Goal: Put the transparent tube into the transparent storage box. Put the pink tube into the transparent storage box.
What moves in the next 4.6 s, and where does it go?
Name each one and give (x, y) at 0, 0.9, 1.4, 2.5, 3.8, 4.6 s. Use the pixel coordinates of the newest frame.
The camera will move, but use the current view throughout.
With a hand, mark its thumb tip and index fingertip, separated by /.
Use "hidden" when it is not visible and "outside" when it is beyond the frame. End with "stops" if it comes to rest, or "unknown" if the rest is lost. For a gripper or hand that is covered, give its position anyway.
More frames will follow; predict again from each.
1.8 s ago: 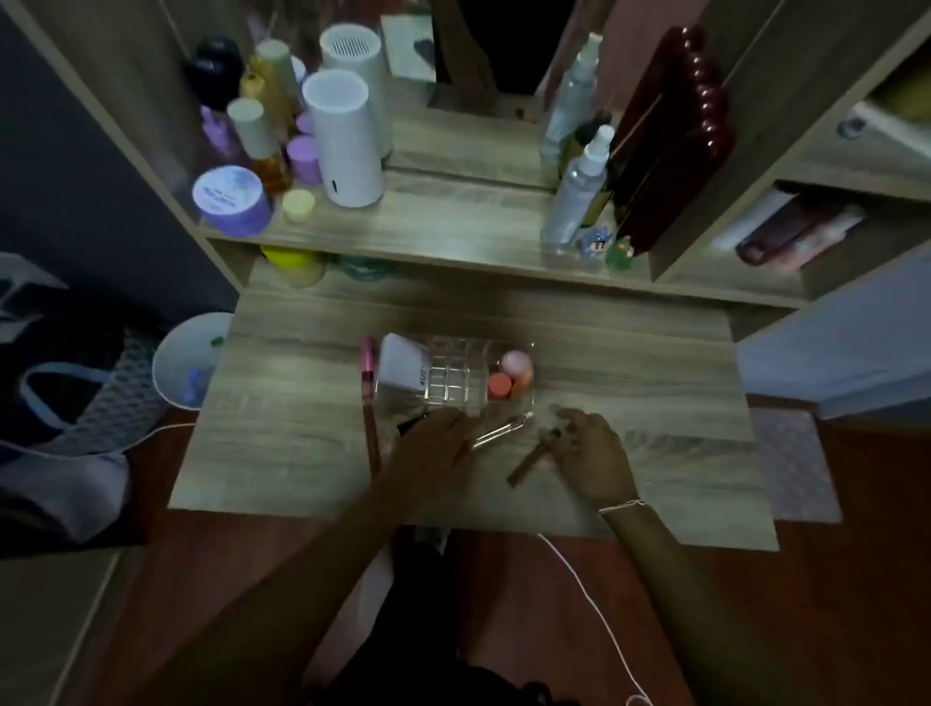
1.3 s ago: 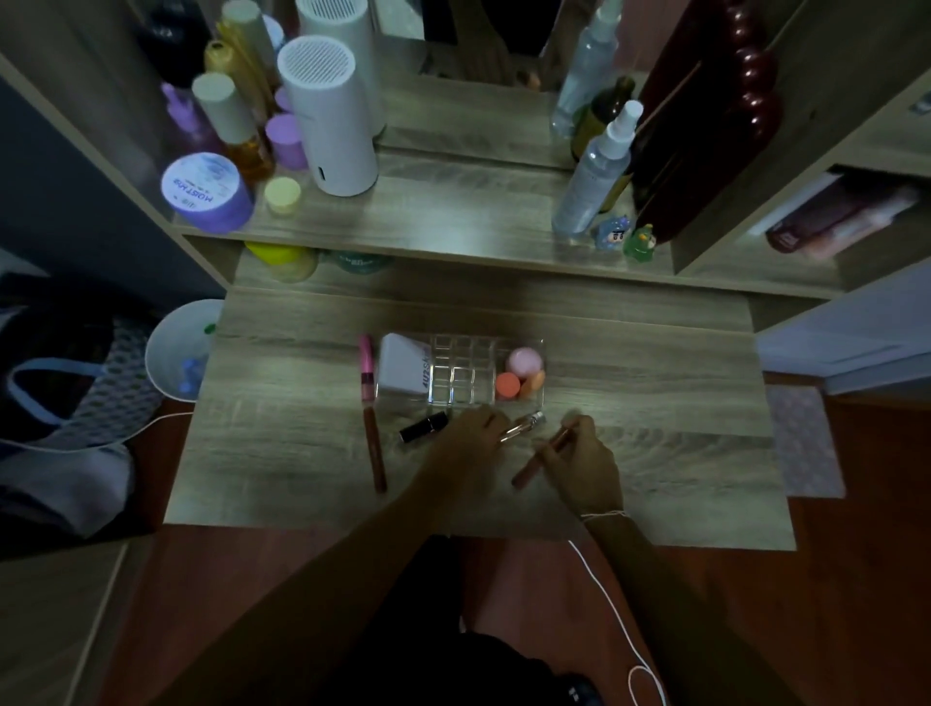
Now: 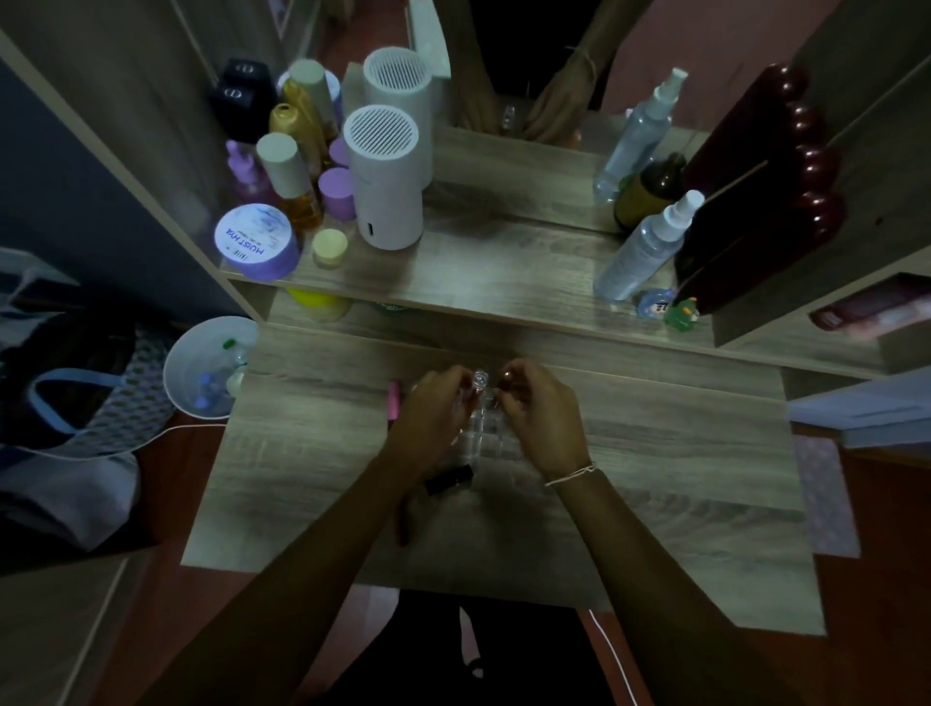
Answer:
pink tube: (393, 402) (393, 402) (393, 402) (393, 402) hidden (380, 417)
black tube: (449, 479) (449, 479) (449, 479) (449, 479) (305, 454) (287, 429)
left hand: (474, 397)/(473, 384) (466, 406)/(466, 384) (473, 402)/(471, 379) (443, 475)/(442, 460) (310, 465)/(301, 451) (300, 433)/(290, 417)
right hand: (501, 397)/(500, 377) (495, 405)/(497, 384) (493, 405)/(498, 382) (523, 424)/(519, 407) (389, 404)/(391, 390) (366, 402)/(374, 405)

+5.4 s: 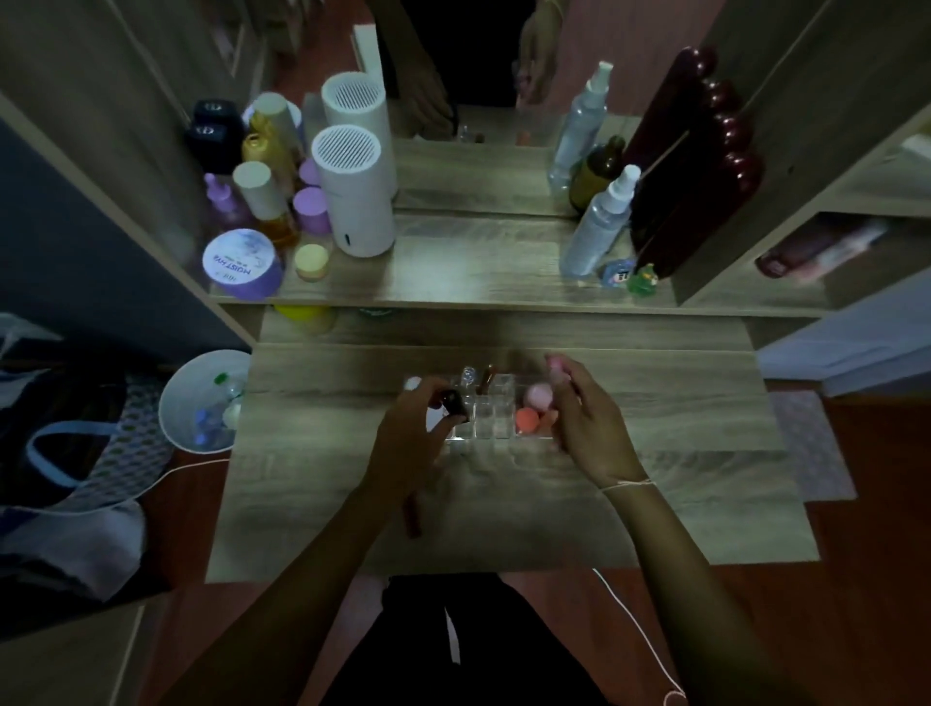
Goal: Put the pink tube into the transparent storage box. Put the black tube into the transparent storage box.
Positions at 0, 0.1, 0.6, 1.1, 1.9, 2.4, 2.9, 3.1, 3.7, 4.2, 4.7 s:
pink tube: (556, 370) (548, 368) (527, 373) (508, 377) stops
long slim brown tube: (412, 515) (412, 515) (412, 515) (412, 515) (412, 515) (412, 515) (412, 515) (412, 515) (432, 492) (505, 410) (492, 396)
left hand: (461, 414)/(458, 397) (459, 411)/(459, 399) (467, 406)/(468, 389) (454, 402)/(459, 390) (458, 415)/(450, 397) (470, 441)/(462, 408) (332, 470)/(317, 435) (320, 493)/(312, 457) (322, 497)/(328, 446) (427, 517)/(438, 461) (443, 475)/(443, 425)
right hand: (553, 371)/(538, 360) (545, 371)/(534, 357) (516, 381)/(516, 373) (512, 394)/(510, 383) (510, 389)/(511, 380) (510, 393)/(515, 365) (429, 492)/(432, 483) (384, 502)/(400, 473) (423, 489)/(424, 448) (486, 406)/(496, 401) (484, 404)/(488, 394)

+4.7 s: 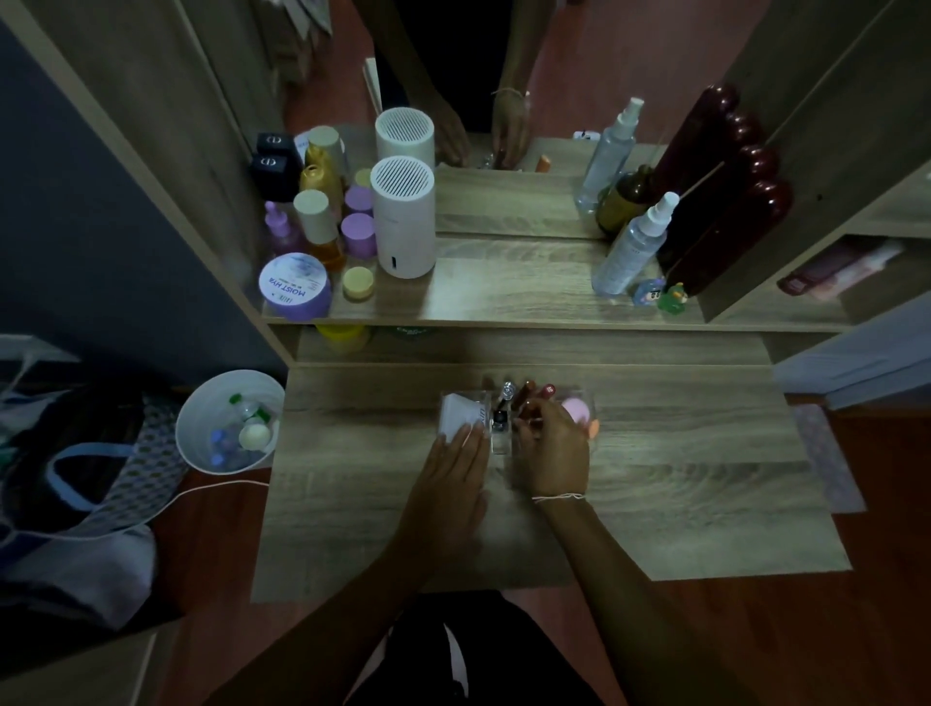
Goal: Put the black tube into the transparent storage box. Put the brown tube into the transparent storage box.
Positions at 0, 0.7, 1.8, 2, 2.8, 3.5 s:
transparent tube with silver cap: (506, 390) (506, 390) (506, 390) (506, 390) (604, 377) (678, 370)
short brown lip gloss tube: (522, 393) (522, 393) (522, 393) (522, 393) (619, 381) (690, 373)
pink tube: (545, 393) (545, 393) (545, 393) (545, 393) (637, 382) (710, 374)
black tube: (499, 416) (499, 416) (499, 416) (499, 416) (592, 401) (666, 396)
long slim brown tube: (529, 412) (532, 417) (529, 411) (529, 411) (614, 401) (685, 395)
transparent storage box: (508, 428) (508, 428) (508, 428) (508, 428) (603, 410) (672, 404)
left hand: (486, 490)/(483, 441) (490, 485)/(487, 431) (481, 505)/(445, 463) (484, 504)/(448, 466) (569, 483)/(539, 436) (626, 474)/(610, 426)
right hand: (524, 420)/(527, 410) (529, 433)/(531, 419) (550, 490)/(584, 454) (555, 486)/(587, 452) (637, 468)/(667, 442) (709, 452)/(740, 425)

